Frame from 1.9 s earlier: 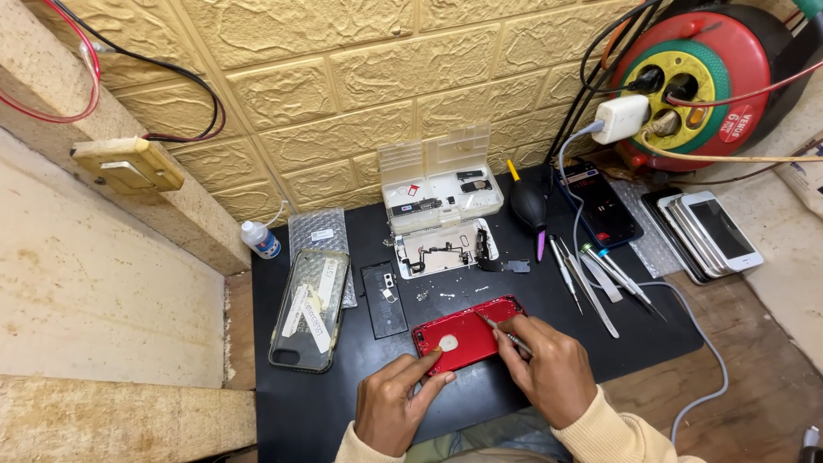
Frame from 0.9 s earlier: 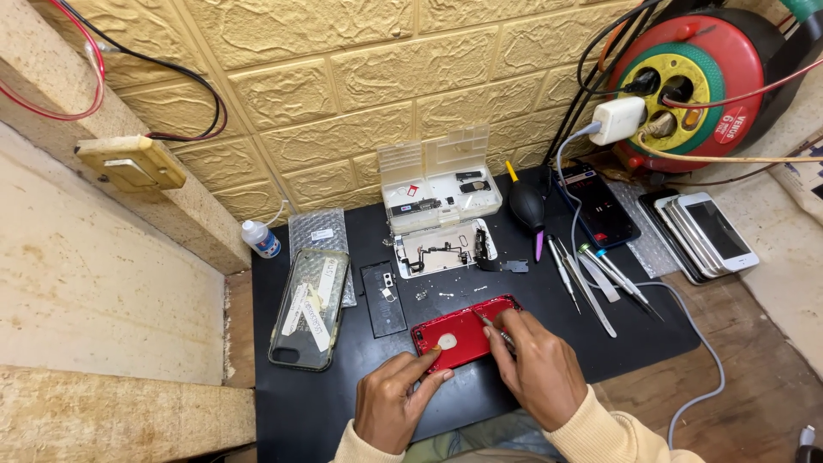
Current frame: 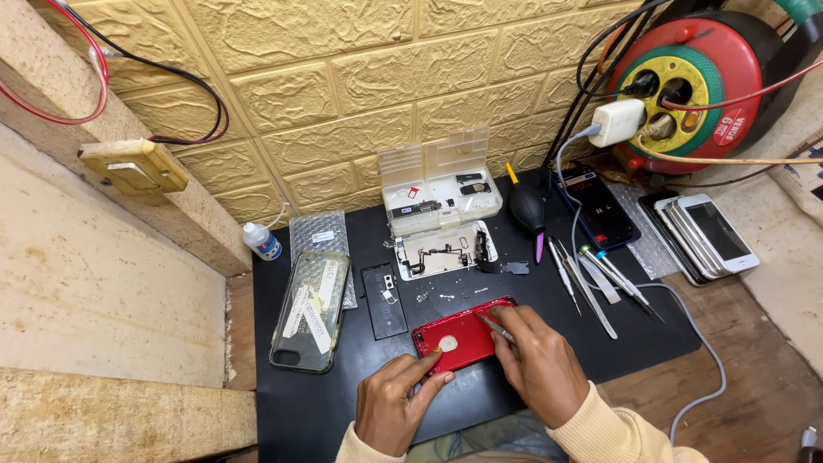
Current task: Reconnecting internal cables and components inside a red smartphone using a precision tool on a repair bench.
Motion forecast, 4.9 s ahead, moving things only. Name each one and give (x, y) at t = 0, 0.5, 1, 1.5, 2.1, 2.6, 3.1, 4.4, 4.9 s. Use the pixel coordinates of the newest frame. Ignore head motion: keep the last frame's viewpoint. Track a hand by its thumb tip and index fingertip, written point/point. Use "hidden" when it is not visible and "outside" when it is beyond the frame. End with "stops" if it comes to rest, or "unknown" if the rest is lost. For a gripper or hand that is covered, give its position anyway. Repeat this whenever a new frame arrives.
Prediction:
silver precision screwdriver with red cap: (504, 333) (506, 334) (507, 335) (552, 296) hidden hidden (490, 315) stops
right hand: (497, 335)/(486, 315) (494, 336)/(489, 315) (497, 335)/(493, 325) (561, 307)/(537, 285) (540, 305)/(511, 276) (553, 307)/(522, 277) (483, 320)/(471, 310) stops

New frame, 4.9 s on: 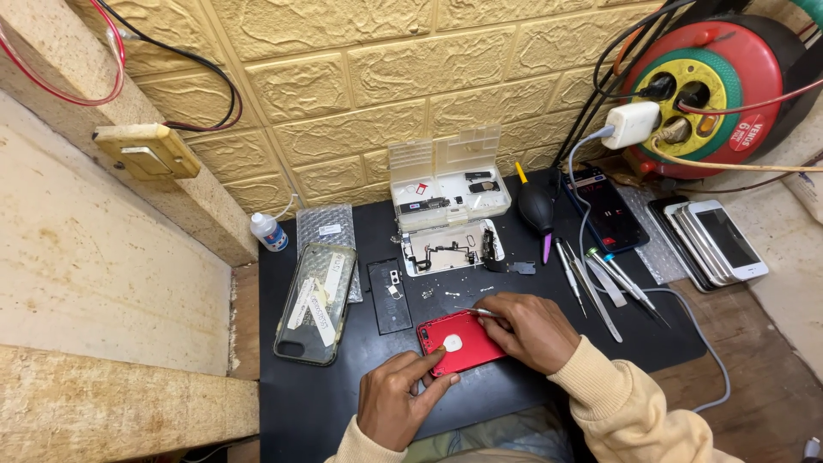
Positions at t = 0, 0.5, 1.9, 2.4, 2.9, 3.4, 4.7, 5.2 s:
silver precision screwdriver with red cap: (490, 314) (486, 312) (545, 265) (537, 326) (535, 329) (531, 326) (521, 320) (522, 320)
right hand: (490, 322)/(477, 315) (483, 320)/(489, 314) (535, 273)/(534, 265) (527, 330)/(540, 316) (531, 330)/(540, 338) (528, 330)/(539, 336) (515, 321)/(521, 317) (517, 319)/(521, 316)

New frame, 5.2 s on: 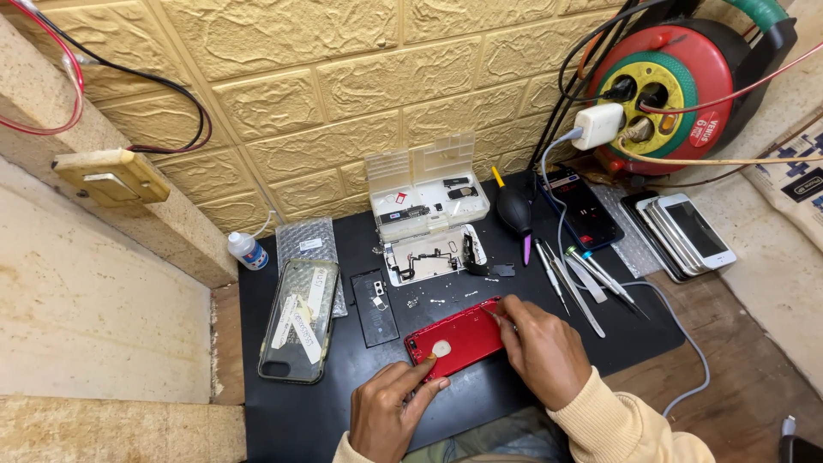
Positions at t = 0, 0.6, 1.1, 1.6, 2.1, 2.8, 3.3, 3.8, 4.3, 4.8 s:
silver precision screwdriver with red cap: (505, 322) (507, 323) (508, 324) (529, 322) (534, 318) (542, 313) (531, 326) (531, 326) (523, 323) (522, 321)
right hand: (501, 321)/(505, 318) (494, 329)/(500, 309) (501, 326)/(500, 312) (517, 321)/(514, 312) (546, 305)/(516, 283) (527, 309)/(522, 301) (515, 322)/(515, 316) stops

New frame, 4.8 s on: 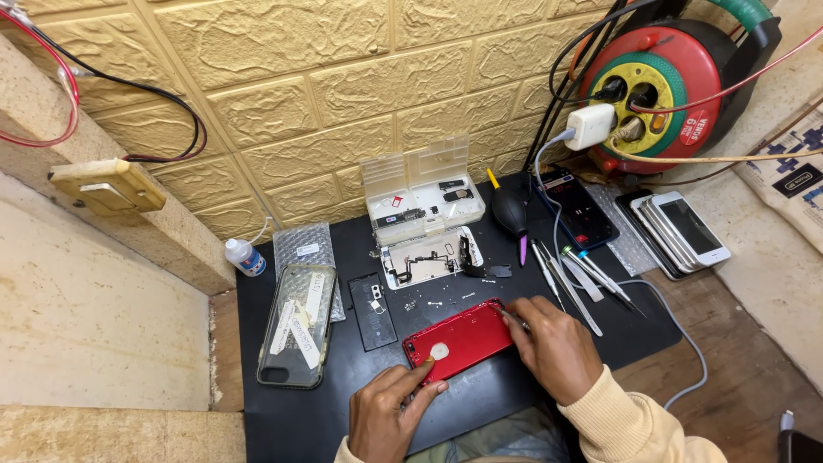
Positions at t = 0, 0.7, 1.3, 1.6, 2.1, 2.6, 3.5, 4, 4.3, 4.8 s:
silver precision screwdriver with red cap: (518, 322) (518, 321) (517, 321) (517, 322) (517, 321) (518, 322) (529, 308) (535, 301) (519, 309) (514, 311)
right hand: (506, 320)/(511, 315) (505, 320)/(508, 315) (511, 323)/(509, 314) (503, 327)/(509, 316) (508, 324)/(509, 315) (511, 323)/(510, 316) (542, 307)/(517, 284) (548, 307)/(523, 290) (514, 310)/(504, 302) (517, 313)/(505, 306)

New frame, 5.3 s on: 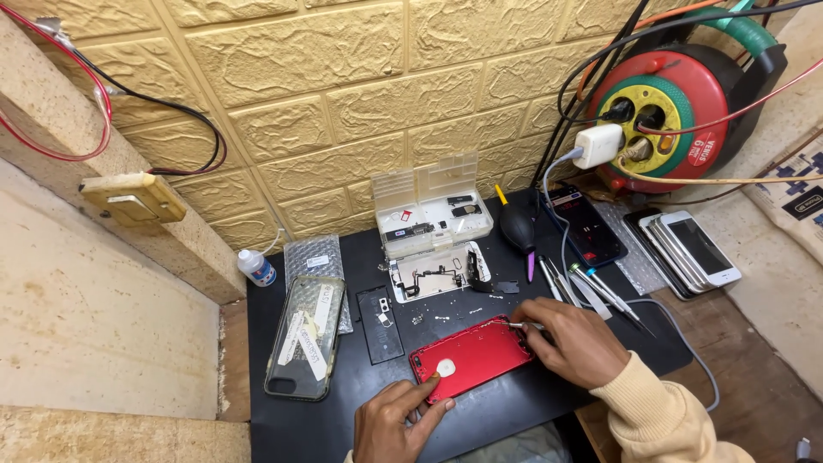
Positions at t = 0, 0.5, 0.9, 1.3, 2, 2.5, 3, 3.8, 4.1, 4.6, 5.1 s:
silver precision screwdriver with red cap: (526, 325) (504, 324) (499, 321) (490, 326) (489, 334) (530, 292) (526, 292) (536, 335) (538, 335) (539, 333) (563, 301)
left hand: (450, 403)/(439, 376) (450, 402)/(439, 375) (451, 403)/(441, 374) (450, 400)/(439, 377) (451, 403)/(441, 374) (449, 403)/(439, 374) (448, 402)/(440, 371) (447, 401)/(419, 350) (446, 395)/(405, 345) stops
right hand: (531, 328)/(516, 323) (501, 329)/(492, 323) (494, 332)/(506, 331) (494, 335)/(497, 322) (499, 341)/(505, 330) (530, 304)/(534, 297) (524, 299)/(523, 291) (517, 376)/(509, 316) (518, 373)/(510, 313) (520, 373)/(513, 308) (547, 319)/(539, 295)

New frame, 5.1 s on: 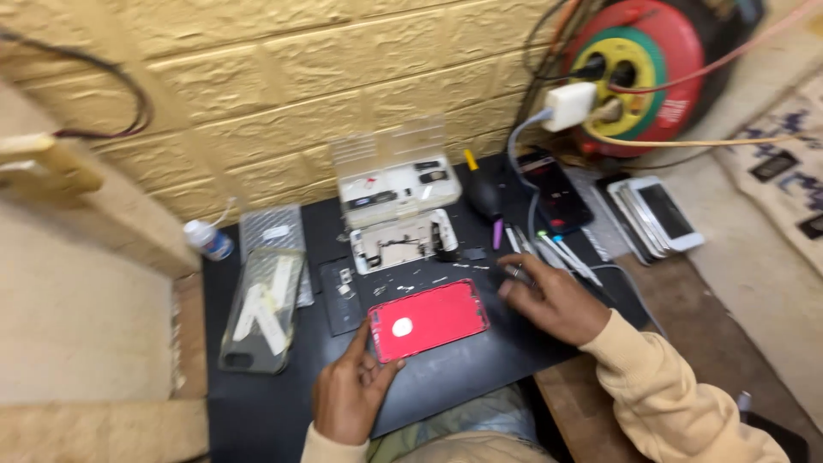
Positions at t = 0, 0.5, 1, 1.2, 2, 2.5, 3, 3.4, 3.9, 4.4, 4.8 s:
red smartphone housing: (428, 320) (428, 323) (429, 322) (429, 321) (431, 321) (428, 312) (428, 313) (425, 312) (421, 304) (417, 295) (417, 296)
silver precision screwdriver with red cap: (518, 273) (550, 256) (548, 259) (547, 260) (542, 267) stops
left hand: (402, 362)/(368, 314) (398, 365)/(368, 321) (400, 362)/(372, 325) (400, 362)/(373, 323) (393, 369)/(372, 320) (391, 364)/(369, 313) (388, 355)/(363, 314) (388, 355)/(364, 312) (383, 352)/(361, 309) (365, 348)/(353, 304) (364, 348)/(354, 303)
right hand: (505, 290)/(500, 266) (540, 262)/(547, 254) (508, 282)/(517, 262) (475, 343)/(472, 273) (478, 343)/(465, 282) (474, 335)/(460, 271) (474, 330)/(459, 276) (473, 332)/(457, 271) (469, 324)/(460, 258) stops

